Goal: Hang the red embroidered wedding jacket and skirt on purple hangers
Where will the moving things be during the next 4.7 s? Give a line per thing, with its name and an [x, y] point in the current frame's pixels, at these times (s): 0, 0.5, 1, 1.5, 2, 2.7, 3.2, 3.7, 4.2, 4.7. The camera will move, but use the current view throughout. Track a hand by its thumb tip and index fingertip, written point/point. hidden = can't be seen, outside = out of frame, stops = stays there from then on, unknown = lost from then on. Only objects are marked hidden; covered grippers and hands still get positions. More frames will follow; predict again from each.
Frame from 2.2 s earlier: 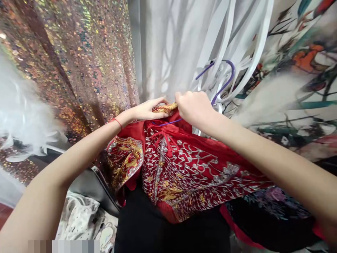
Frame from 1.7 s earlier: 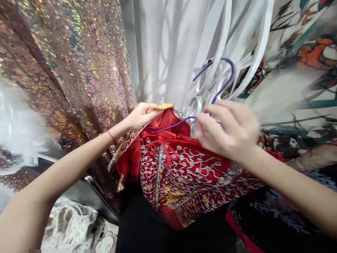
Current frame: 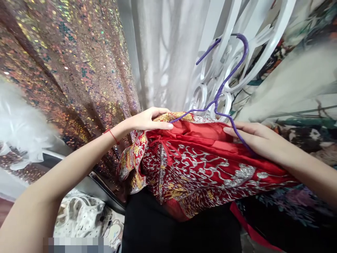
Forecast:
red and gold embroidered jacket: [166, 126] [166, 128] [168, 122] [198, 124] [194, 127] [201, 134] [207, 134] [202, 137] [282, 162] [248, 206]
left hand: [173, 126]/[174, 122] [142, 155]/[125, 147] [108, 114]/[111, 113] [130, 127]/[128, 124] [126, 139]/[120, 136] [119, 129]/[118, 127] [206, 181]/[203, 168] [246, 166]/[224, 153] [239, 157]/[215, 157] [245, 215]/[233, 197]

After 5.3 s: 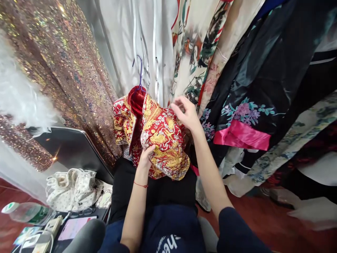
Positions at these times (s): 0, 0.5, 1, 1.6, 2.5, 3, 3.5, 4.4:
red and gold embroidered jacket: [157, 135] [157, 136] [150, 143] [153, 144] [152, 135] [151, 136] [153, 131] [155, 131]
left hand: [156, 145]/[154, 137] [145, 144]/[148, 137] [125, 140]/[125, 136] [140, 144]/[142, 140] [154, 149]/[153, 155] [148, 147]/[148, 152] [158, 164]/[155, 166] [141, 154]/[133, 153]
right hand: [173, 106]/[175, 110] [169, 103]/[173, 109] [165, 114]/[172, 123] [168, 115]/[169, 114] [146, 110]/[146, 103] [152, 105]/[153, 89] [182, 118]/[184, 117] [153, 125]/[151, 117]

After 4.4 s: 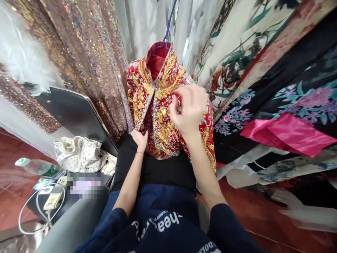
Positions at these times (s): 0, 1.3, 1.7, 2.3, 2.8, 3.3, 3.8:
red and gold embroidered jacket: [164, 109] [162, 101] [167, 104] [168, 106] [164, 102] stops
left hand: [146, 132]/[138, 129] [172, 148]/[172, 152] [173, 138]/[174, 139] [161, 139]/[157, 142] [153, 141]/[155, 141] [156, 143]/[154, 144] [153, 148]/[154, 147]
right hand: [172, 99]/[171, 89] [169, 49]/[170, 53] [173, 68]/[170, 60] [161, 141]/[160, 142] [173, 144]/[171, 145] [164, 146]/[164, 149] [160, 147]/[158, 147]

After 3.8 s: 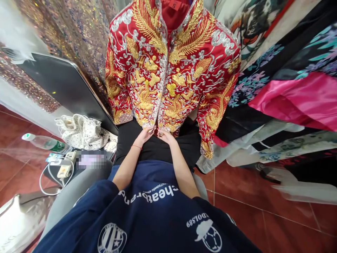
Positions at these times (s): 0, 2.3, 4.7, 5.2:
right hand: [160, 127]/[158, 127] [158, 123]/[159, 123] [149, 129]/[150, 129] [149, 127]/[150, 128]

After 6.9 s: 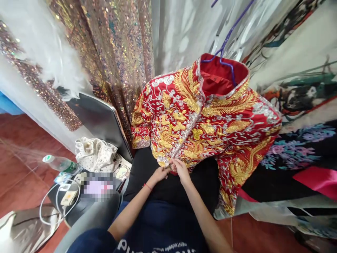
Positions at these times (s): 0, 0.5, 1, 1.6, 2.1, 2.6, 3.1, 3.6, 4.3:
red and gold embroidered jacket: [194, 125] [193, 124] [198, 122] [195, 122] [193, 123] [195, 122] [199, 122] [200, 120] [199, 115]
left hand: [172, 167]/[168, 173] [166, 153]/[169, 153] [172, 152]/[173, 154] [173, 149]/[169, 151] [175, 144]/[177, 142] [181, 144]/[182, 147] [186, 146]/[186, 149] [182, 137]/[181, 141] [199, 93]/[197, 93]
right hand: [172, 158]/[170, 163] [166, 149]/[166, 155] [183, 133]/[177, 137] [181, 132]/[175, 137] [179, 134]/[175, 143] [189, 121]/[179, 124] [206, 100]/[195, 105] [199, 103]/[194, 118] [198, 105]/[194, 121]

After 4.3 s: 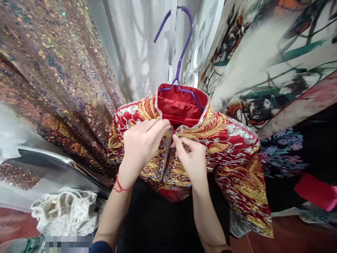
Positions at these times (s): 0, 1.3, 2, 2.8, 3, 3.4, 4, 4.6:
red and gold embroidered jacket: [176, 149] [169, 145] [163, 142] [173, 145] [174, 148] [170, 153] [172, 151] [169, 144]
left hand: [169, 128]/[167, 126] [127, 109]/[127, 117] [123, 117]/[125, 122] [121, 119]/[124, 127] [121, 120]/[124, 128] [122, 127]/[125, 131] [125, 127]/[127, 130] [125, 126]/[127, 128]
right hand: [173, 137]/[174, 153] [210, 116]/[214, 118] [209, 112]/[210, 119] [210, 117]/[211, 119] [214, 118]/[222, 111] [164, 138]/[166, 151] [169, 130]/[165, 146] [168, 129]/[163, 145]

